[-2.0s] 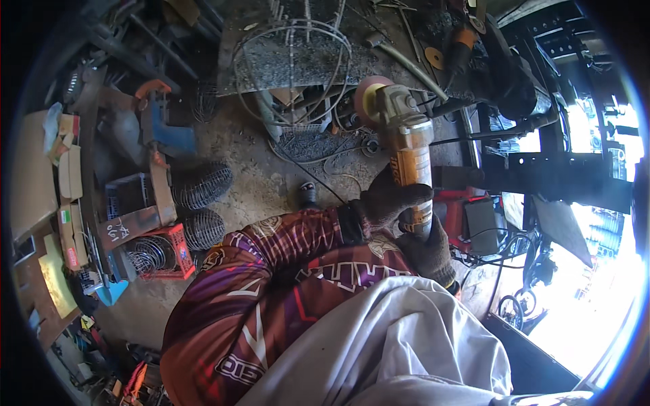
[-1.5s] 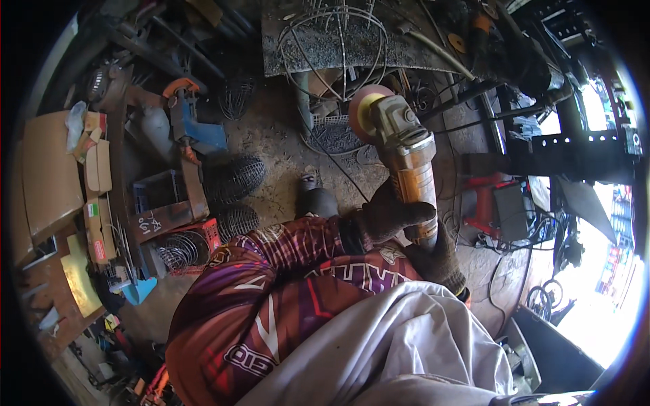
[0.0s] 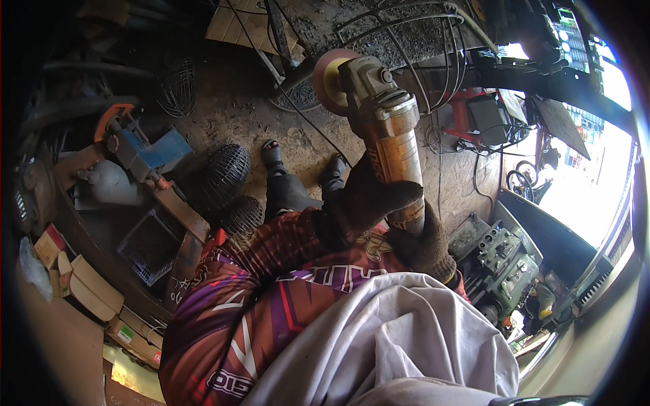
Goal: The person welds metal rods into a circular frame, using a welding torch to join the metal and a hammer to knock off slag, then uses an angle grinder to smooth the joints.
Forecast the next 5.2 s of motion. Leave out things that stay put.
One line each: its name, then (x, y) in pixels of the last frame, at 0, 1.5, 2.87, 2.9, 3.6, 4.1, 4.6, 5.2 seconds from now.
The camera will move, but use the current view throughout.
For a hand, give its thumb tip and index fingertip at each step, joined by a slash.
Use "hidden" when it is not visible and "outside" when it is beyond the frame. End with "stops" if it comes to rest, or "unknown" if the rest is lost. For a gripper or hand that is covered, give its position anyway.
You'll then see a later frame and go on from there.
orange angle grinder with red disc: (387, 134) (391, 133) (387, 131) (387, 131) (383, 128) (382, 128) (382, 127) (405, 125)
left hand: (416, 192)/(408, 158) (418, 190)/(410, 153) (416, 188)/(409, 157) (416, 188)/(409, 157) (412, 185)/(404, 154) (412, 182)/(404, 155) (408, 185)/(402, 158) (433, 198)/(422, 147)
right hand: (389, 234)/(402, 197) (389, 233)/(403, 199) (386, 230)/(402, 193) (386, 230)/(402, 193) (387, 227)/(399, 191) (387, 226)/(400, 193) (381, 225)/(395, 189) (398, 226)/(415, 183)

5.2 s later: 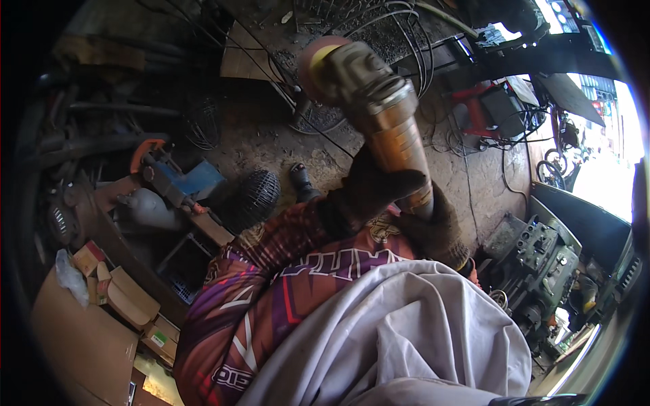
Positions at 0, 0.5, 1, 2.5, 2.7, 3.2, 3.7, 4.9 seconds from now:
orange angle grinder with red disc: (386, 122) (506, 80) (487, 38) (469, 24) (469, 17) (465, 5) (477, 7) (442, 2)
hammer with pale handle: (445, 16) (445, 16) (445, 16) (445, 16) (445, 16) (445, 16) (417, 11) (422, 16)
left hand: (420, 182)/(406, 138) (512, 123)/(497, 91) (506, 65)/(490, 52) (575, 185)/(575, 167) (572, 175)/(570, 159) (467, 67)/(461, 58) (439, 34)/(438, 28) (473, 97)/(467, 79)
right hand: (398, 216)/(411, 175) (480, 165)/(466, 144) (470, 109)/(472, 88) (476, 55)/(464, 54) (478, 46)/(467, 46) (487, 39)/(475, 38) (492, 47)/(484, 45) (456, 40)/(447, 44)

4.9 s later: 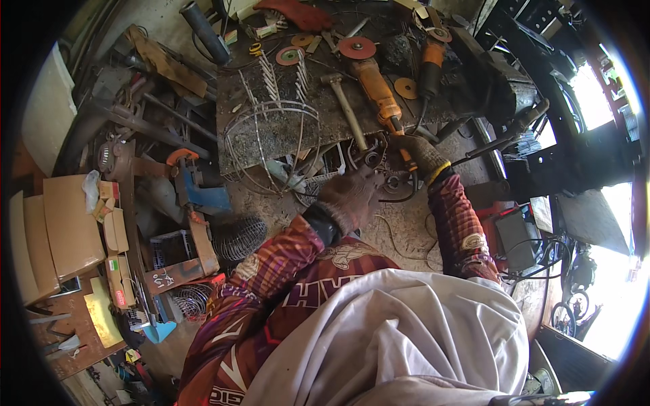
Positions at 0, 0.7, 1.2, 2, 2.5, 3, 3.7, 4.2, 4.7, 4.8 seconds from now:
curved metal rod: hidden hidden hidden (279, 50) (253, 53) (276, 136) (284, 145) (281, 143) (272, 126) (274, 121)
left hand: (376, 199)/(379, 179) (238, 163)/(244, 150) (225, 89)/(228, 85) (250, 55)/(258, 51) (198, 85)/(213, 76) (231, 151)/(236, 139) (238, 180)/(233, 170) (235, 171)/(233, 163) (232, 159)/(229, 152) (232, 159)/(229, 152)
right hand: (395, 136)/(389, 141) (384, 212)/(394, 199) (383, 271)/(387, 274) (349, 284)/(349, 289) (351, 196)/(367, 187) (319, 143)/(324, 130) (327, 138)/(331, 128) (328, 140)/(332, 130) (326, 133)/(329, 122) (326, 131)/(330, 120)

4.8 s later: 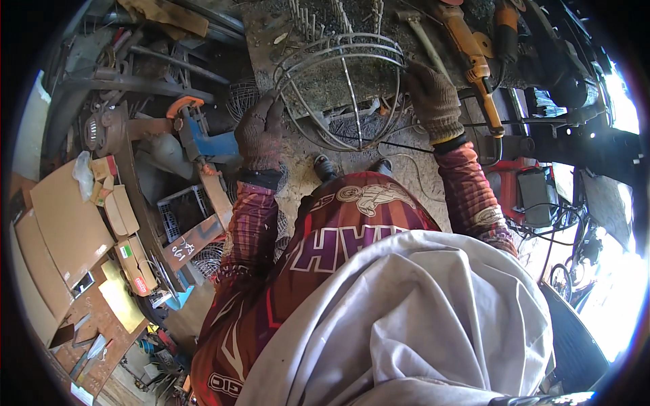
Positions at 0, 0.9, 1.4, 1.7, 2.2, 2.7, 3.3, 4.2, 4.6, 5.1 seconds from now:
right hand: (407, 77)/(410, 63) (432, 79)/(433, 68) (414, 81)/(419, 68) (406, 74)/(408, 62) (408, 78)/(409, 64) (408, 76)/(410, 65) (409, 77)/(408, 68) (412, 83)/(408, 69) (417, 78)/(419, 71) (452, 93)/(451, 84)

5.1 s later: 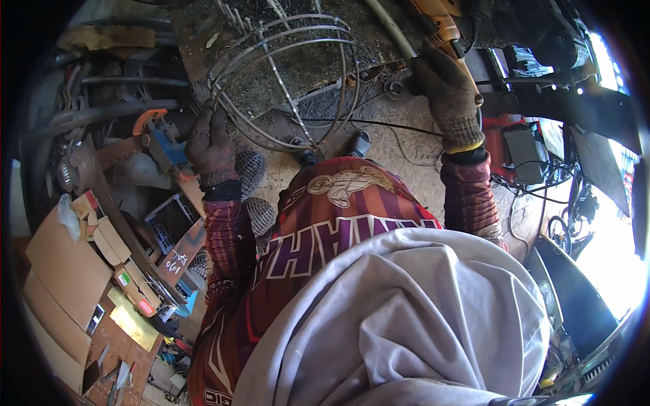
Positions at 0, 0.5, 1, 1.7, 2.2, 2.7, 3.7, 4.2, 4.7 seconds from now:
curved metal rod: (274, 52) (278, 55) (267, 63) (263, 65) (271, 59) (281, 52) stops
welding electrode holder with rod: hidden hidden hidden hidden (604, 96) (601, 71) (516, 17) (511, 14) (513, 10)
right hand: (416, 63)/(414, 52) (382, 52)/(384, 39) (536, 87)/(545, 84) (542, 69)/(547, 75) (559, 84)/(570, 85) (585, 85)/(584, 71) (508, 63)/(507, 53) (508, 59)/(505, 50) (517, 54)/(507, 43)

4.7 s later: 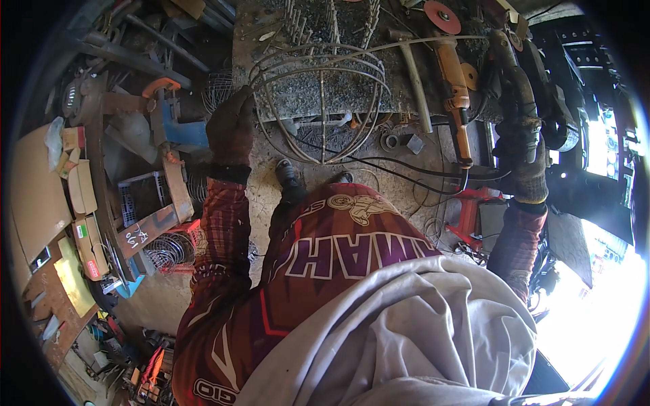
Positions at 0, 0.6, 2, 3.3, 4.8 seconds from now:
welding electrode holder with rod: (519, 91) (522, 84) (522, 80) (523, 80) (494, 93)
right hand: (511, 128)/(505, 118) (516, 117)/(511, 106) (514, 109)/(512, 94) (514, 104)/(515, 86) (499, 122)/(515, 95)

